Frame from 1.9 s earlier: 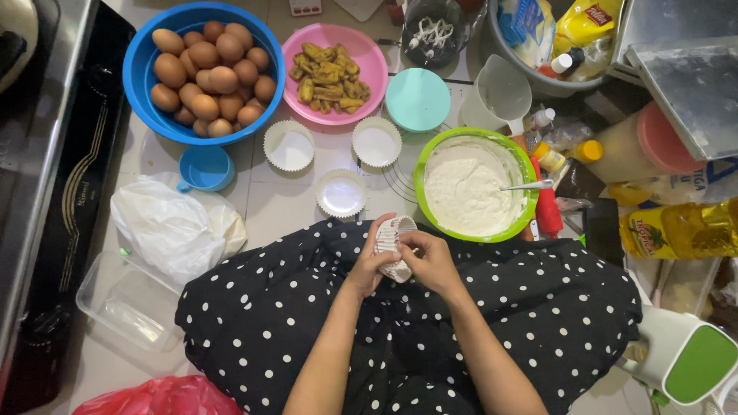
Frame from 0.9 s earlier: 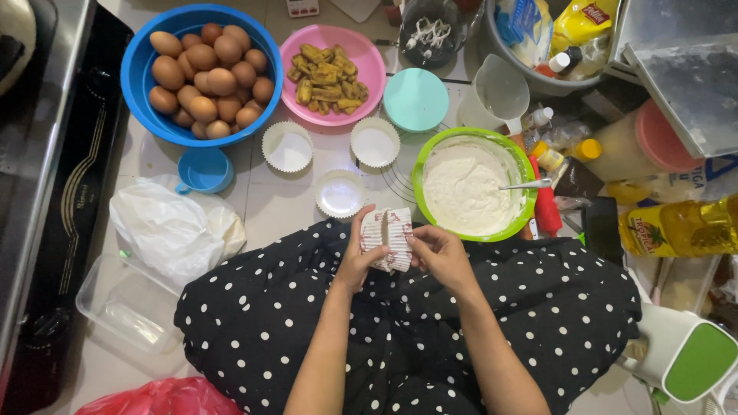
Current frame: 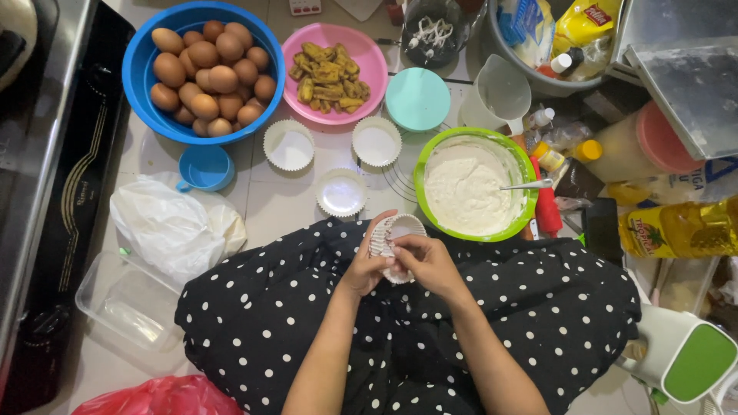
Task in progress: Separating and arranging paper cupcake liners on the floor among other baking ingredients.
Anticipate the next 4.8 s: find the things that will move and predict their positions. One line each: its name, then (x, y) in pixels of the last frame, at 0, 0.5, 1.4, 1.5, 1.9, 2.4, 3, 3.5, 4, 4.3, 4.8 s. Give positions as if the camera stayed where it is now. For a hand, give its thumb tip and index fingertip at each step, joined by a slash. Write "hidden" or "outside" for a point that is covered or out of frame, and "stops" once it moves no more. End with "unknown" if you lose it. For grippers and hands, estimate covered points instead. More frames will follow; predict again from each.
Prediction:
stack of paper cupcake liners: (395, 244) (370, 218) (360, 224) (377, 232) (392, 243) (375, 240) (255, 228) (375, 236) (401, 247) (395, 289) (404, 288)
white paper cupcake liner: (413, 218) (421, 204) (372, 190) stops
white paper cupcake liner: hidden hidden hidden hidden hidden (392, 237) (338, 196) (319, 207) (319, 207) (320, 205) (408, 219)
left hand: (393, 261)/(390, 212) (356, 216)/(355, 202) (363, 236)/(339, 196) (383, 251)/(364, 202) (388, 261)/(382, 207) (381, 251)/(367, 211) (269, 236)/(208, 228) (383, 254)/(359, 203) (363, 225)/(348, 206) (326, 223)/(327, 219) (396, 247)/(386, 234)
right hand: (397, 252)/(391, 246) (437, 227)/(432, 220) (383, 239)/(378, 230) (385, 243)/(381, 233) (388, 247)/(385, 236) (402, 243)/(398, 235) (365, 238)/(351, 219) (380, 250)/(376, 238) (401, 262)/(402, 259) (399, 294)/(397, 286) (408, 251)/(403, 248)

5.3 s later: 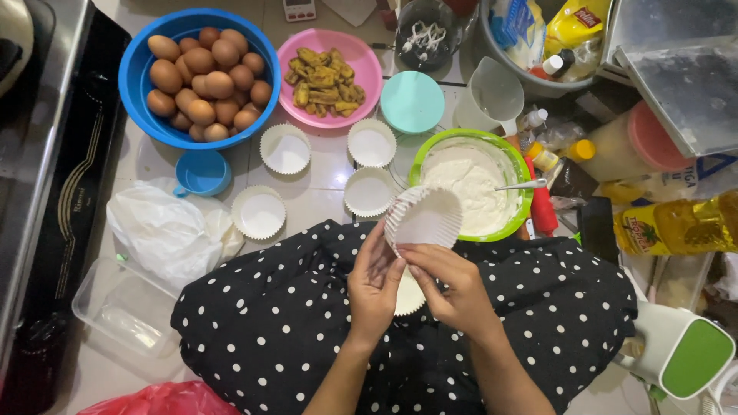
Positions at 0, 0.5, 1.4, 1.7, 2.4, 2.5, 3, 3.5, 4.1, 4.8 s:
white paper cupcake liner: (369, 191) (369, 191) (369, 191) (369, 191) (361, 193) (361, 192) (350, 207) (375, 217) (367, 205) (355, 201)
white paper cupcake liner: (424, 220) (444, 236) (444, 236) (440, 235) (300, 200) stops
left hand: (408, 260)/(384, 219) (419, 270)/(404, 230) (416, 267)/(411, 235) (410, 262)/(407, 233) (309, 211)/(273, 217) (314, 218)/(268, 209) (359, 227)/(328, 204) (361, 238)/(346, 202) (348, 227)/(335, 209) (340, 228)/(334, 216)
right hand: (407, 267)/(398, 255) (418, 268)/(413, 258) (419, 260)/(415, 249) (421, 256)/(410, 247) (385, 225)/(369, 210) (380, 215)/(365, 207) (368, 218)/(368, 213) (357, 234)/(352, 224) (371, 236)/(356, 226) (342, 185)/(349, 179)

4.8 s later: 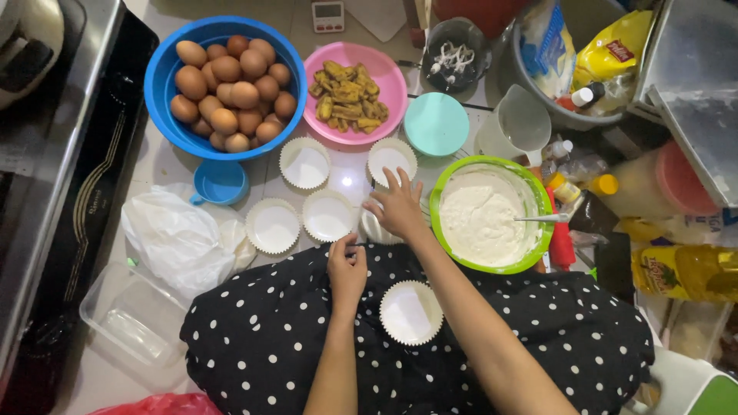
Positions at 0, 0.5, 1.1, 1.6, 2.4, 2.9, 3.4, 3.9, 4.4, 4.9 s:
stack of paper cupcake liners: (411, 312) (411, 312) (411, 312) (411, 310) (414, 253) (412, 275) (419, 284) (424, 286) (421, 285) (414, 273)
white paper cupcake liner: (392, 161) (359, 197) (368, 223) (377, 174) stops
left hand: (362, 249)/(357, 236) (353, 234)/(335, 220) (365, 243)/(335, 216) (408, 293)/(399, 282) (390, 259)/(385, 241) (422, 304)/(407, 244) (422, 310)/(431, 263) (433, 315)/(440, 267) (425, 310)/(435, 269) (429, 298)/(410, 246)
right hand: (366, 204)/(373, 198) (389, 218)/(377, 225) (388, 236)/(391, 223) (403, 217)/(408, 202) (411, 293)/(407, 283) (416, 290)/(411, 273) (419, 293)/(418, 276) (420, 298)/(420, 280) (423, 295)/(420, 283) (427, 289)/(421, 284)

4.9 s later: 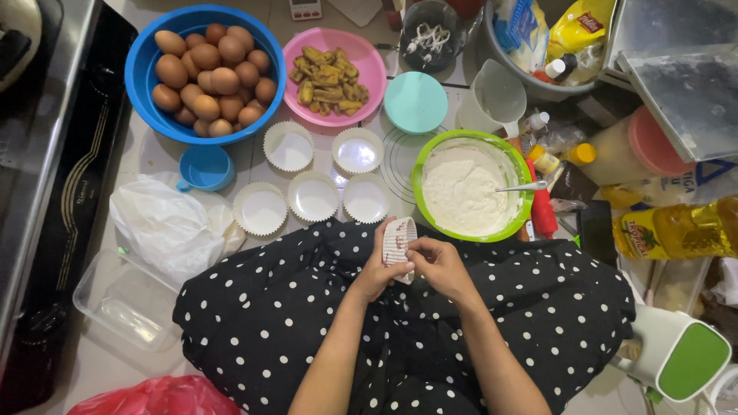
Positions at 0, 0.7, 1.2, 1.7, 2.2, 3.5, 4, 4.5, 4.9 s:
stack of paper cupcake liners: (399, 246) (386, 239) (332, 220) (389, 242) (401, 252) (404, 252) (404, 251) (392, 246) (369, 224)
white paper cupcake liner: hidden (408, 243) (399, 274) (375, 302) stops
white paper cupcake liner: hidden hidden hidden hidden hidden hidden hidden (405, 249) (429, 224)
left hand: (411, 264)/(392, 217) (400, 258)/(376, 213) (334, 234)/(312, 205) (396, 268)/(380, 210) (406, 277)/(395, 219) (408, 278)/(400, 219) (408, 278)/(399, 220) (404, 271)/(387, 217) (343, 235)/(344, 204)
right hand: (409, 255)/(404, 251) (422, 248)/(415, 244) (422, 276)/(414, 275) (407, 257)/(403, 237) (400, 265)/(399, 251) (404, 265)/(401, 252) (405, 265)/(402, 252) (414, 261)/(410, 257) (448, 248)/(442, 245)

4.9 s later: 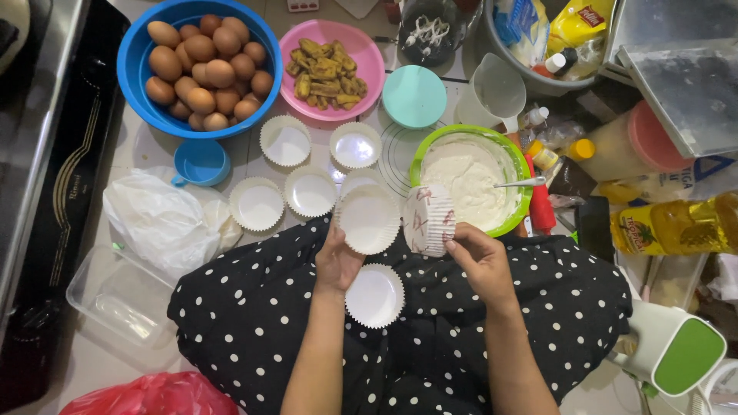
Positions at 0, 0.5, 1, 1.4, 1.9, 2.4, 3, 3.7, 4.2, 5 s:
stack of paper cupcake liners: (369, 219) (332, 214) (326, 215) (339, 210) (361, 206) (362, 203) (358, 207) (353, 205) (284, 202) (285, 195)
white paper cupcake liner: (429, 219) (409, 208) (408, 115) (413, 91) stops
left hand: (343, 231)/(343, 199) (313, 217)/(305, 207) (305, 219)/(299, 212) (324, 208)/(314, 198) (338, 213)/(331, 200) (339, 215)/(331, 202) (338, 218)/(329, 205) (334, 218)/(324, 207) (277, 225)/(256, 224) (279, 217)/(260, 216)
right hand: (448, 243)/(442, 240) (430, 230)/(423, 225) (417, 139)/(412, 134) (357, 200)/(360, 177) (378, 191)/(382, 184) (409, 216)/(400, 207) (387, 269)/(385, 254) (390, 269)/(389, 263) (381, 252)/(379, 243) (372, 207)/(392, 197)

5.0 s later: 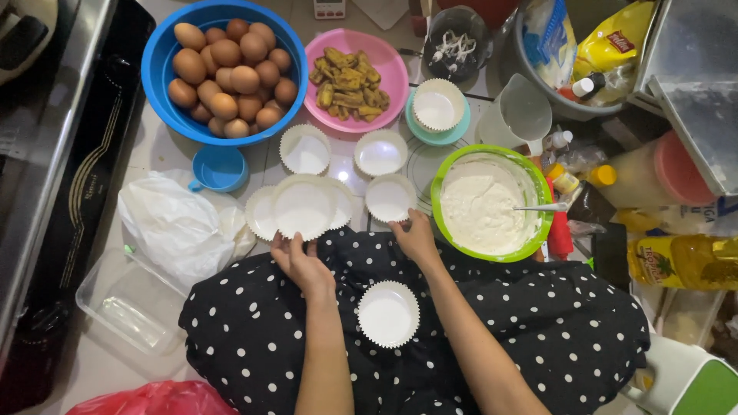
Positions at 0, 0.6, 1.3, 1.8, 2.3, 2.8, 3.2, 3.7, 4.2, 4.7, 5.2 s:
stack of paper cupcake liners: (304, 207) (376, 219) (416, 241) (430, 258) (507, 272) (620, 331) (679, 366) outside outside outside outside
white paper cupcake liner: (387, 314) (387, 314) (387, 314) (405, 296) (488, 306) hidden hidden hidden hidden hidden hidden
left hand: (297, 230)/(279, 228) (355, 230)/(344, 218) (402, 272)/(386, 246) (387, 267)/(388, 265) (472, 253)/(472, 236) (588, 292)/(586, 277) (645, 316)/(642, 305) (714, 349)/(708, 340) outside outside outside
right hand: (390, 222)/(409, 212) (400, 237)/(406, 223) (436, 252)/(439, 236) (458, 261)/(455, 247) (548, 284)/(546, 267) (679, 355)/(672, 335) outside outside outside outside outside

